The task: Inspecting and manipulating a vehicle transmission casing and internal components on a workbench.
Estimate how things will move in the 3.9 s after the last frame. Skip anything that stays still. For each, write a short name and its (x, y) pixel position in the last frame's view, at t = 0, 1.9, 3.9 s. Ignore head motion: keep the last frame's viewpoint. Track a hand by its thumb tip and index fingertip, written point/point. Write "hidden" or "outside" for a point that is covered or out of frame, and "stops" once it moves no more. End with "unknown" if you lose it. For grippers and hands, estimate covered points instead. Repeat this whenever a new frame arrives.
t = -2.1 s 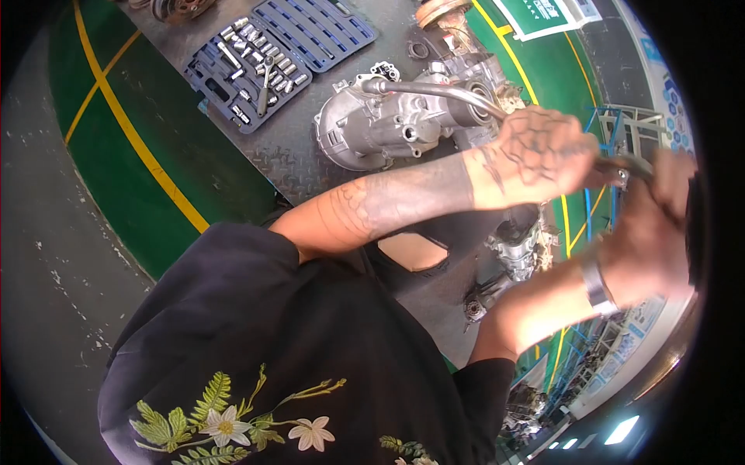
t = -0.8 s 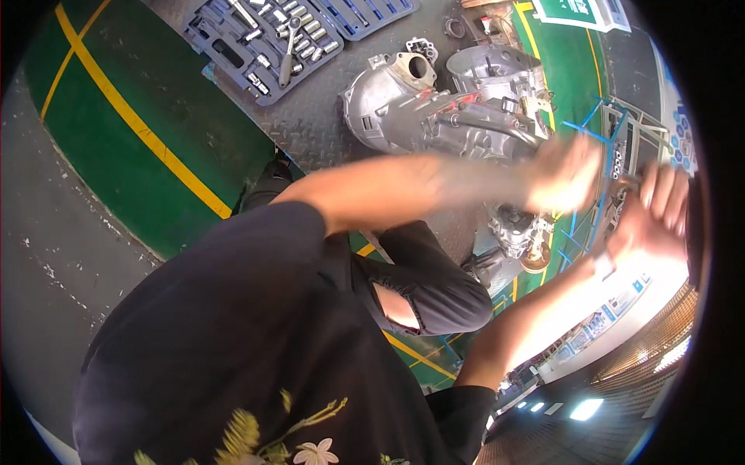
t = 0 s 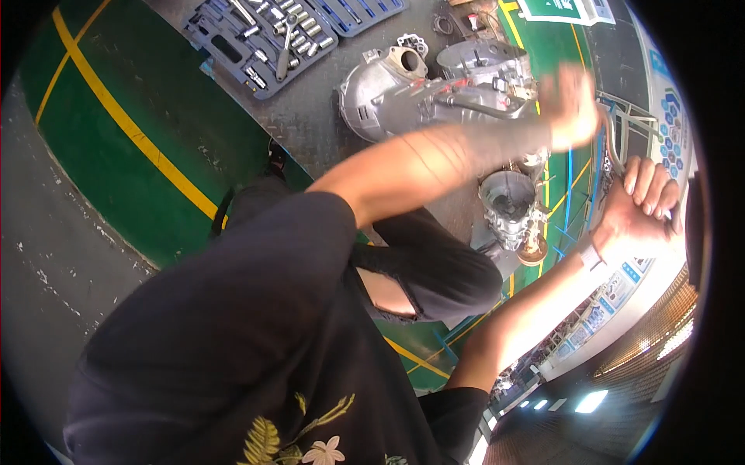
steel speed-handle crank wrench: (568, 110) (559, 114) (557, 157)
left hand: (567, 160)/(570, 147) (565, 147)/(569, 129) (578, 173)/(574, 164)
right hand: (676, 208)/(661, 214) (681, 196)/(662, 208) (671, 150)/(656, 135)

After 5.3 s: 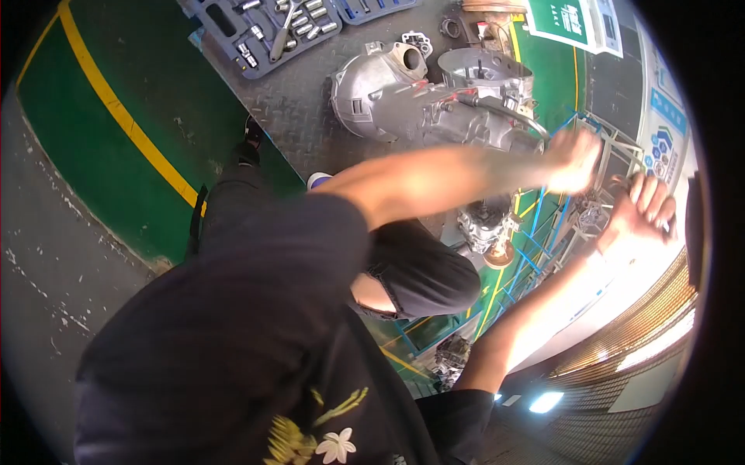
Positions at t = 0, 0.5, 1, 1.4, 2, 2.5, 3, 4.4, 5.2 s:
steel speed-handle crank wrench: (568, 157) (570, 205) (576, 173) (611, 258) (492, 285) (424, 267) (454, 345) hidden (562, 199)
chrome socket: hidden hidden hidden (541, 132) (436, 197) (383, 138) (337, 94) stops
left hand: (585, 165)/(584, 162) (591, 185)/(596, 170) (582, 209)/(586, 198) (459, 103)/(469, 95) (468, 115)/(472, 103) (342, 192)/(335, 174) (312, 60)/(307, 42) (463, 98)/(469, 94) (566, 176)/(584, 157)
right hand: (673, 213)/(659, 218) (665, 230)/(656, 243) (670, 238)/(660, 254) (642, 384)/(628, 390) (534, 427)/(520, 418) (518, 369)/(490, 378) (482, 444)/(469, 441) unknown

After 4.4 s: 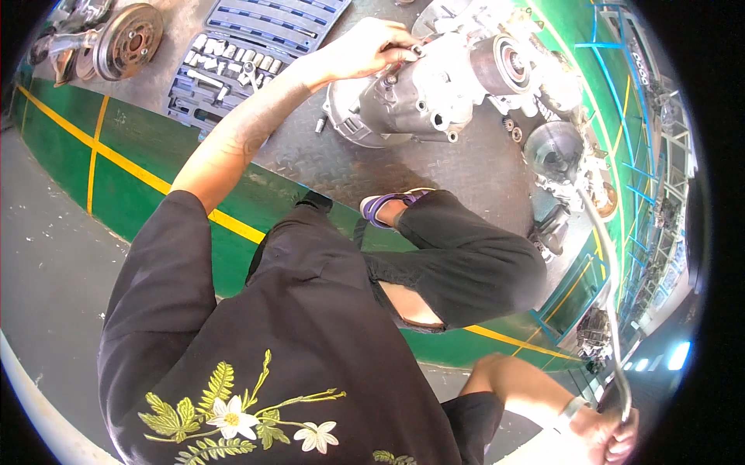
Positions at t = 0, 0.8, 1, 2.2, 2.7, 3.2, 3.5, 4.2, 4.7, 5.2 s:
steel speed-handle crank wrench: hidden (570, 89) (570, 93) (552, 97) outside (566, 104) (553, 92) outside outside (514, 34)
left hand: (410, 55)/(417, 45) (552, 51)/(551, 6) (611, 105)/(590, 102) (594, 104)/(584, 87) outside (567, 42)/(570, 33) (577, 74)/(576, 54) (537, 22)/(536, 25) outside (532, 19)/outside

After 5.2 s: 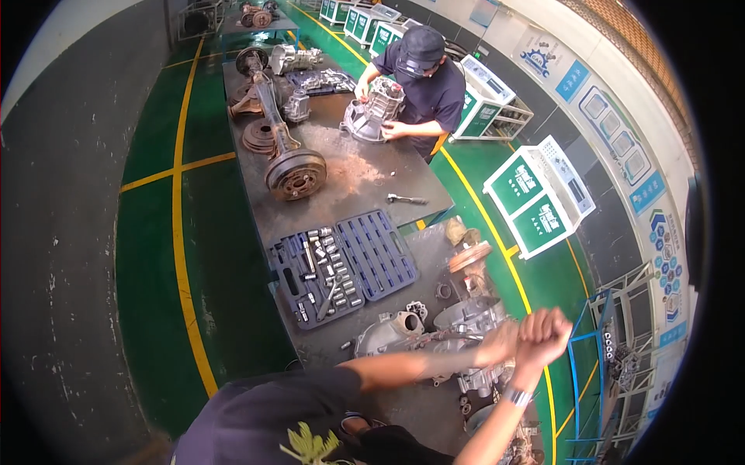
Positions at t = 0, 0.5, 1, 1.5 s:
steel speed-handle crank wrench: (495, 343) (509, 301) (491, 315) (493, 327)
left hand: (509, 336)/(510, 325) (503, 314)/(511, 275) (423, 333)/(429, 327) (422, 332)/(429, 327)
right hand: (563, 313)/(553, 332) (582, 295)/(573, 290) (561, 274)/(549, 280) (554, 272)/(547, 278)

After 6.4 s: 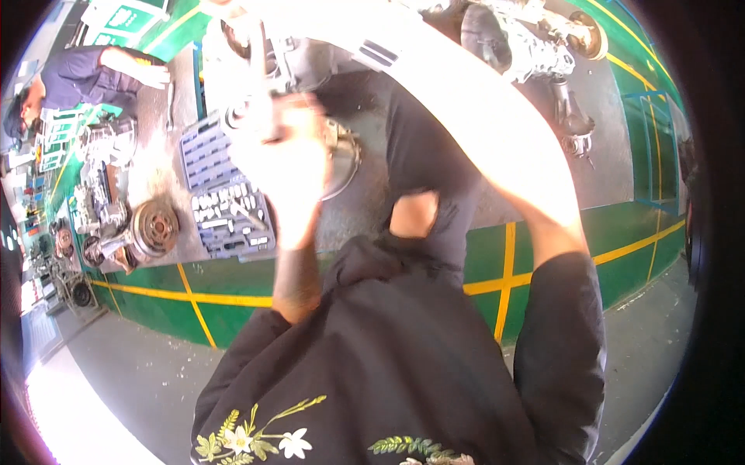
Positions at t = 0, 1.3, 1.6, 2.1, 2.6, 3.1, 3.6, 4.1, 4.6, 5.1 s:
steel speed-handle crank wrench: (262, 87) (311, 152) (317, 155) (312, 132) (306, 150) (270, 94) (242, 110) (231, 118) (331, 124) (348, 112)
small chrome socket: hidden hidden hidden hidden hidden hidden hidden hidden (254, 177) (269, 167)
left hand: (227, 114)/(243, 80) (107, 293)/(130, 229) (116, 320)/(124, 233) (109, 261)/(120, 214) (127, 230)/(135, 170) (144, 195)/(159, 110) (149, 178)/(169, 77) (143, 171)/(169, 39) (119, 339)/(135, 325) (181, 274)/(171, 261)
right hand: outside outside outside outside (220, 90)/outside (264, 206)/outside (193, 202)/outside (208, 189)/outside outside (278, 5)/outside

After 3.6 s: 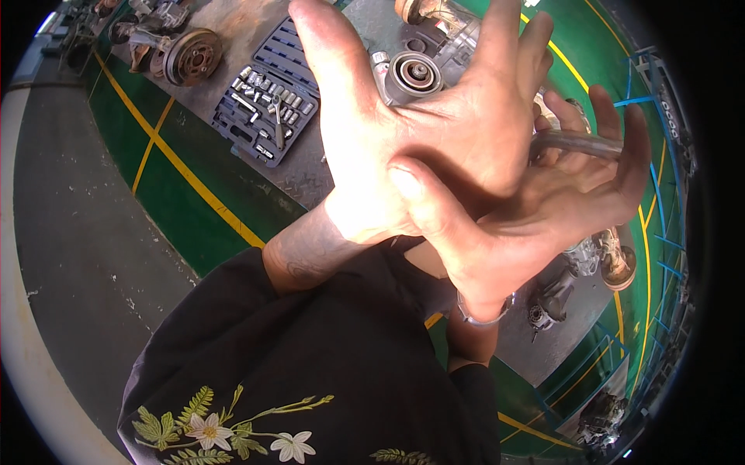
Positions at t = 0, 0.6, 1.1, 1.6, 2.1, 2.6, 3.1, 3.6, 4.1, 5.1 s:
steel speed-handle crank wrench: (538, 149) (540, 151) (513, 191) (506, 183) (510, 188) (512, 187) (577, 252) (418, 221) (402, 213) hidden
small chrome socket: hidden hidden (410, 142) (394, 133) (398, 129) (403, 131) (426, 163) (438, 181) (445, 192) hidden
left hand: (340, 31)/(485, 20) (345, 20)/(519, 10) (88, 129)/(117, 129) (183, 118)/(184, 99) (419, 89)/(399, 15) (185, 96)/(228, 64) (182, 128)/(231, 97) (191, 118)/(242, 93) (167, 113)/(239, 67) unknown
right hand: (410, 121)/(638, 129) (453, 143)/(634, 126) (602, 124)/(627, 91) (585, 116)/(592, 84) (572, 126)/(589, 93) (580, 145)/(546, 151) (649, 238)/(618, 261) (406, 214)/(417, 227) (368, 204)/(376, 205) (193, 246)/(191, 254)

